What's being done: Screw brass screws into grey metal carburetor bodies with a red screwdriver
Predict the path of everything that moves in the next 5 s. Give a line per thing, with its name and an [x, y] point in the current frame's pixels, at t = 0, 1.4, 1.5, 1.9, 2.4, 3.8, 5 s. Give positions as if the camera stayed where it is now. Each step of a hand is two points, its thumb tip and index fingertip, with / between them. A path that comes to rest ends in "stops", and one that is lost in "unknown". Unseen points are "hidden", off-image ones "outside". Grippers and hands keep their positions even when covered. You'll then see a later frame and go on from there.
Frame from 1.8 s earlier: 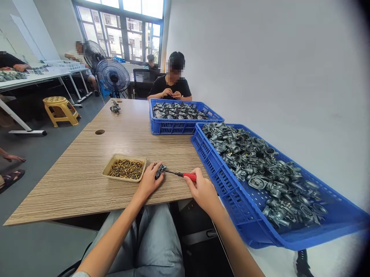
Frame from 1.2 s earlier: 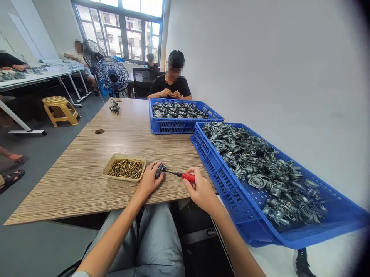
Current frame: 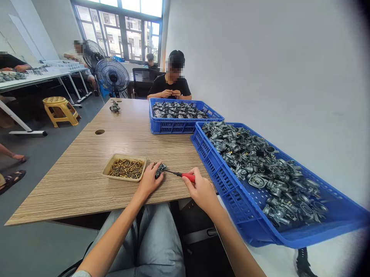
red-handled screwdriver: [181, 175] [180, 175] [180, 175] [180, 175] [181, 175] [183, 187] [178, 178]
grey metal carburetor body: [160, 170] [160, 170] [160, 170] [160, 170] [160, 170] [155, 178] [169, 171]
left hand: [162, 172]/[163, 161] [163, 172]/[162, 161] [163, 172]/[162, 161] [162, 172]/[163, 161] [162, 172]/[163, 161] [163, 185]/[158, 167] [159, 183]/[159, 170]
right hand: [185, 177]/[188, 177] [185, 180]/[186, 177] [185, 179]/[187, 177] [184, 180]/[186, 177] [184, 177]/[188, 179] [188, 187]/[191, 190] [180, 185]/[178, 185]

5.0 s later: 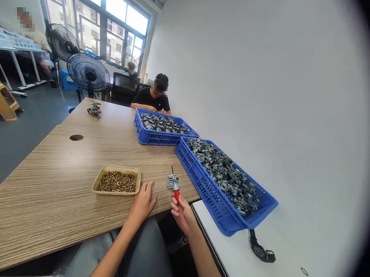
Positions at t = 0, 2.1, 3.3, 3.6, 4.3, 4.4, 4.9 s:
red-handled screwdriver: [176, 189] outside [232, 175] [224, 169] [217, 170] [218, 170] [222, 172]
grey metal carburetor body: [173, 182] outside hidden hidden hidden hidden hidden
right hand: [179, 195]/[175, 196] outside [227, 173]/[227, 175] [219, 168]/[220, 169] [211, 169]/[213, 169] [212, 169]/[213, 168] [215, 169]/[222, 175]

